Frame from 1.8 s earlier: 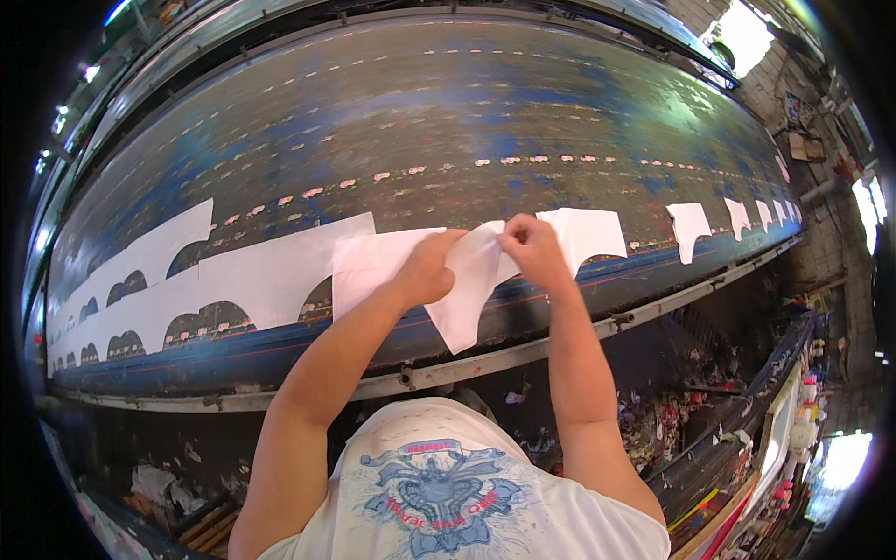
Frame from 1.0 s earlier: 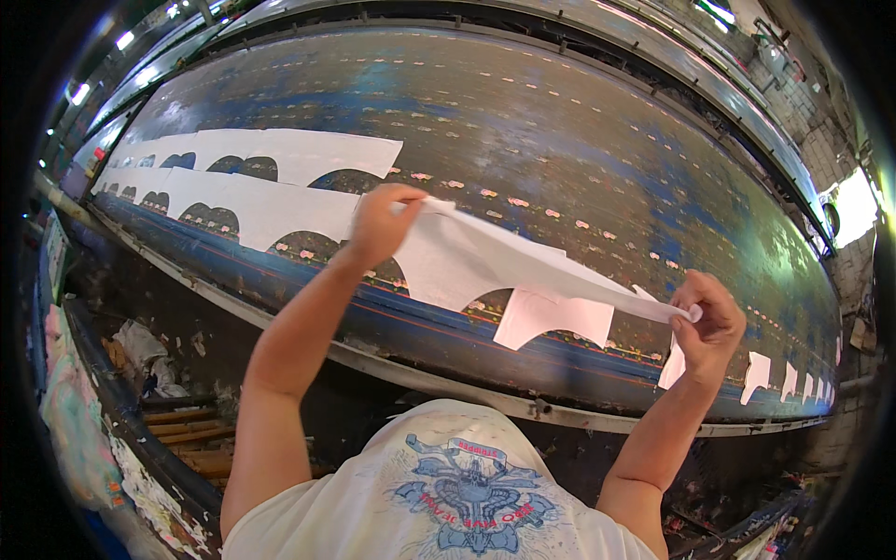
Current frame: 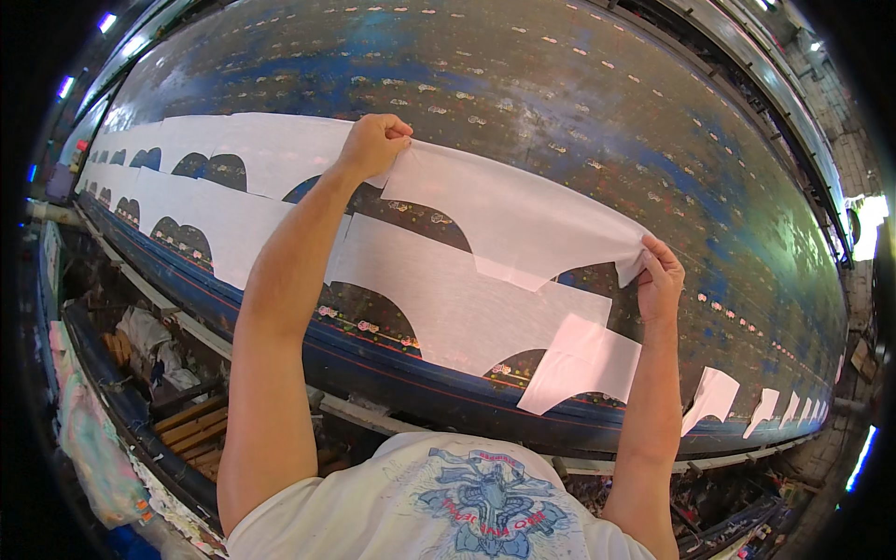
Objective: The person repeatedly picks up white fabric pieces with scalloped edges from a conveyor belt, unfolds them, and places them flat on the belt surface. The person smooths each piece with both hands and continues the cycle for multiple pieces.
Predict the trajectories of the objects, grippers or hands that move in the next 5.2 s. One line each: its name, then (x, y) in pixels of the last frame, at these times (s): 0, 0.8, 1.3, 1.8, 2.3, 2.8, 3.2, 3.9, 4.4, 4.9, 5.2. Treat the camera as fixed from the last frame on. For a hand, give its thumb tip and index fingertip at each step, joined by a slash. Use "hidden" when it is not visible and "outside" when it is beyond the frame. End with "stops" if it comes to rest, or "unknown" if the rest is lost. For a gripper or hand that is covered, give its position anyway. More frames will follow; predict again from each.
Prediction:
white scalloped fabric piece: (511, 217) (518, 209) (530, 208) (541, 220) stops
folded white fabric piece: (581, 361) (581, 361) (581, 361) (588, 363) (600, 381) (648, 442) (677, 446) (655, 432) (695, 463) (765, 390) (764, 378)
left hand: (407, 141)/(407, 134) (410, 135)/(400, 111) (609, 286)/(611, 221) (580, 307)/(599, 254) (555, 359)/(578, 304) (583, 367)/(603, 333) (555, 301)/(552, 299) (568, 339)/(573, 300) (618, 378)/(634, 350) (688, 356)/(681, 344) (700, 374)/(696, 369)
right hand: (644, 254)/(645, 235) (629, 241)/(635, 218) (640, 241)/(648, 213) (630, 355)/(639, 351) (643, 385)/(646, 385) (687, 438)/(688, 431) (703, 442)/(703, 435) (681, 429)/(678, 429) (716, 458)/(713, 452) (785, 398)/(785, 388) (753, 386)/(763, 370)

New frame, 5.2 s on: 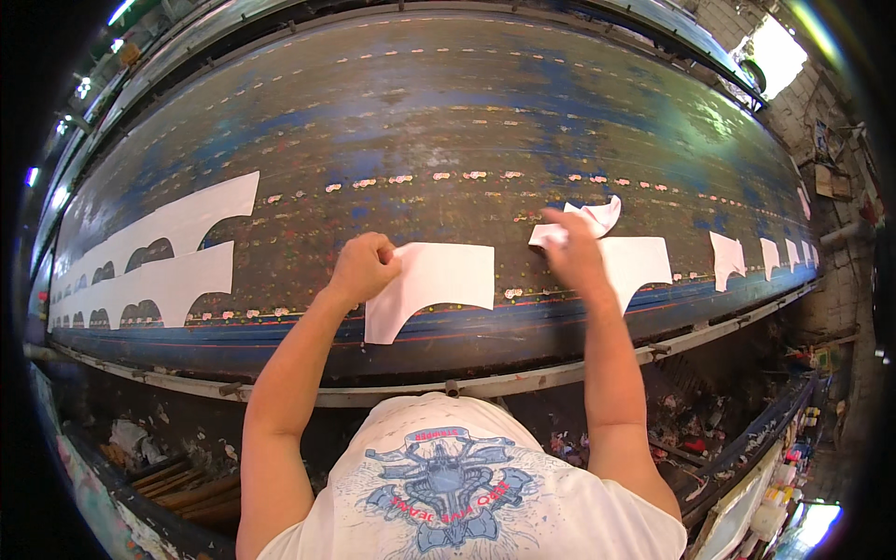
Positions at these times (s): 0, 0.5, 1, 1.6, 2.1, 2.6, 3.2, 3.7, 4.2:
white scalloped fabric piece: (427, 280) (515, 337) (504, 301) (506, 303) (544, 304) (329, 339) (317, 291) (325, 272) (334, 267)
left hand: (397, 262)/(387, 259) (452, 343)/(449, 321) (482, 343)/(493, 317) (482, 333)/(490, 308) (478, 295)/(481, 287) (243, 325)/(244, 320) (243, 266)/(242, 257) (246, 240)/(244, 243) (246, 238)/(246, 242)
right hand: (547, 242)/(549, 212) (566, 310)/(555, 284) (530, 265)/(536, 260) (543, 261)/(548, 259) (647, 267)/(655, 273) (490, 376)/(478, 359) (459, 245)/(455, 246) (456, 254)/(455, 231) (459, 247)/(459, 217)

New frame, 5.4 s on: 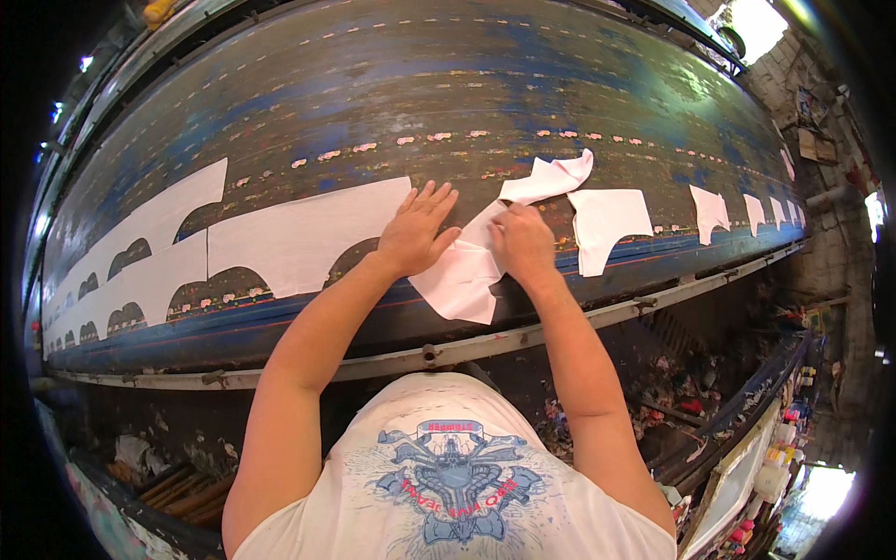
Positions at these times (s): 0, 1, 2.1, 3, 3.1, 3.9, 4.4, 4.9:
white scalloped fabric piece: (462, 273) (427, 284) (315, 263) (301, 171) (301, 170) (305, 155) stops
left hand: (453, 234)/(453, 193) (342, 288)/(341, 288) (253, 266)/(251, 265) (237, 171)/(232, 176) (235, 168)/(233, 174) (235, 157)/(230, 159) (417, 161)/(388, 119) (348, 179)/(331, 142)
right hand: (491, 229)/(493, 221) (545, 225)/(542, 217) (459, 208)/(456, 201) (436, 117)/(432, 129) (437, 116)/(433, 129) (434, 111)/(435, 116) (432, 128)/(433, 109) (446, 131)/(443, 123)

